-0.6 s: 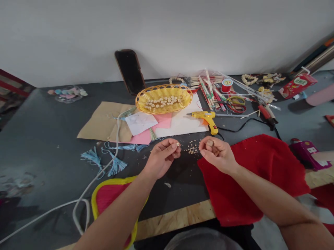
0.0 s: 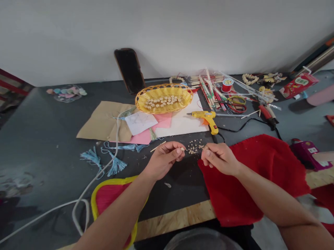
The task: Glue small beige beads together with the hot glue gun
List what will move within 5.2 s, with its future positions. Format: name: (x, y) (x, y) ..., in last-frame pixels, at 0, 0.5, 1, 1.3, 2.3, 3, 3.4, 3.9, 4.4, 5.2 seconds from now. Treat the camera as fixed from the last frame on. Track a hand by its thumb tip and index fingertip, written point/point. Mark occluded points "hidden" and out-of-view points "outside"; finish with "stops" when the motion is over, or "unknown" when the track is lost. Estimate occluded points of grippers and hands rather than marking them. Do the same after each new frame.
small beige bead cluster: (183, 149) (184, 150) (191, 156) (190, 156) (183, 146) (182, 152) (180, 153) (173, 147) (169, 140) (168, 141)
left hand: (183, 149)/(184, 150) (184, 150)/(184, 151) (191, 157)/(191, 159) (191, 156)/(190, 161) (181, 148)/(182, 147) (182, 153)/(183, 155) (180, 154)/(182, 155) (174, 148)/(176, 150) (170, 142)/(170, 143) (169, 143)/(170, 145)
right hand: (202, 152)/(205, 163) (197, 160)/(202, 162) (194, 157)/(190, 156) (192, 158)/(189, 156) (212, 127)/(214, 120) (186, 159)/(184, 156) (192, 152)/(192, 155) (201, 147)/(202, 151) (251, 120)/(251, 129) (225, 123)/(223, 122)

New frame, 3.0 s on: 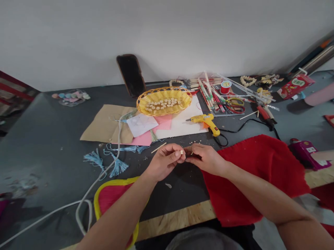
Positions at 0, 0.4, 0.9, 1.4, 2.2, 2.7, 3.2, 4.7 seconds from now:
yellow hot glue gun: (207, 121) (207, 121) (207, 121) (207, 121) (207, 121) (207, 121) (207, 121) (225, 127)
small beige bead cluster: (182, 152) (179, 153) (173, 148) (169, 142) (168, 142) (168, 144) (171, 143) (176, 145)
left hand: (181, 153)/(182, 156) (179, 154)/(181, 155) (174, 149)/(175, 151) (170, 143)/(170, 144) (169, 144)/(170, 146) (169, 145)/(170, 147) (172, 146)/(172, 147) (175, 147)/(176, 148)
right hand: (186, 160)/(184, 156) (191, 152)/(191, 155) (200, 148)/(201, 151) (247, 120)/(248, 129) (223, 124)/(221, 123) (316, 137)/(304, 150) (302, 231)/(288, 207) (221, 136)/(214, 133)

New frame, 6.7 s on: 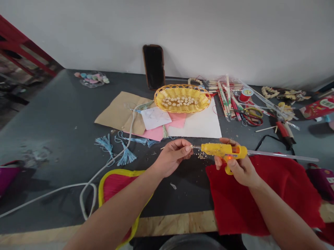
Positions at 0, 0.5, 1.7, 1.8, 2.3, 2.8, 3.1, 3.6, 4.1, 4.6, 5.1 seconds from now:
yellow hot glue gun: (225, 152) (225, 152) (225, 152) (225, 152) (229, 135) (221, 129) stops
small beige bead cluster: (192, 147) (191, 147) (192, 146) (192, 146) (189, 144) (190, 145) (191, 146) (193, 148) (200, 157) stops
left hand: (191, 147)/(190, 150) (191, 148)/(190, 150) (191, 147)/(189, 150) (191, 147)/(189, 149) (190, 145)/(187, 148) (191, 147)/(188, 149) (192, 148)/(190, 150) (194, 149)/(191, 151) (201, 157)/(198, 160) unknown
right hand: (228, 159)/(221, 142) (227, 159)/(222, 141) (228, 159)/(221, 142) (227, 159)/(221, 142) (229, 140)/(224, 134) (227, 132)/(226, 127) (218, 142)/(215, 140) (208, 144)/(209, 147) (204, 159)/(205, 160) (204, 158)/(204, 160) (205, 158)/(207, 162)

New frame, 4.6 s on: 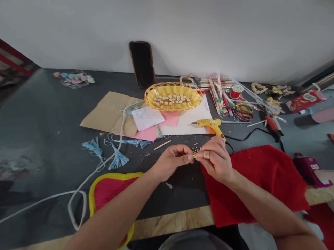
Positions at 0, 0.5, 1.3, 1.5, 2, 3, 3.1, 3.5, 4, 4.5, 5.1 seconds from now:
small beige bead cluster: (194, 156) (194, 156) (195, 160) (195, 159) (195, 160) (196, 159) (199, 158) (199, 157) (195, 160) (196, 158) (189, 148)
right hand: (198, 155)/(197, 157) (199, 156)/(200, 159) (197, 162)/(194, 156) (198, 161)/(195, 158) (196, 162)/(193, 157) (197, 161)/(195, 157) (199, 160)/(198, 156) (199, 160)/(198, 155) (195, 163)/(195, 159) (195, 163)/(194, 155) (206, 145)/(201, 146)

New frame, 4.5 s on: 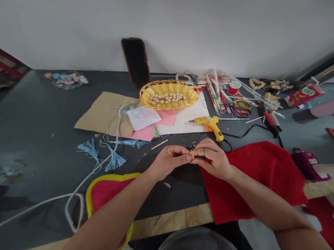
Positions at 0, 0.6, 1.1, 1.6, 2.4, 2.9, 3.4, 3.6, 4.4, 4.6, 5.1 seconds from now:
yellow hot glue gun: (209, 123) (209, 123) (209, 123) (209, 123) (209, 123) (209, 123) (209, 123) (209, 123) (210, 124) (209, 123) (233, 121)
small beige bead cluster: (193, 157) (185, 147) stops
left hand: (194, 158)/(191, 160) (186, 148)/(185, 151) stops
right hand: (192, 162)/(191, 154) (203, 144)/(198, 144) (198, 144)/(194, 144) (198, 149)/(192, 150) (198, 149)/(195, 150) (202, 145)/(196, 146) (195, 153)/(197, 153) (195, 151)/(195, 152) (216, 131)/(219, 128) (213, 132)/(216, 128) (225, 134)/(223, 128)

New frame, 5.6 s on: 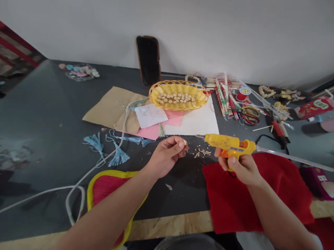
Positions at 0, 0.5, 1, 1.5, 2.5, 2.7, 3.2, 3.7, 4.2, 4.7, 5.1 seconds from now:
yellow hot glue gun: (231, 147) (219, 150) (219, 150) (219, 150) (219, 150) (219, 150) (218, 151) (228, 129) (221, 129) stops
right hand: (231, 157)/(218, 157) (223, 162)/(213, 163) (222, 162)/(213, 164) (222, 162)/(215, 165) (222, 162)/(216, 165) (222, 162)/(215, 166) (221, 163)/(216, 167) (232, 133)/(228, 133) (224, 130)/(223, 128) (221, 140)/(216, 135) (202, 146)/(199, 146)

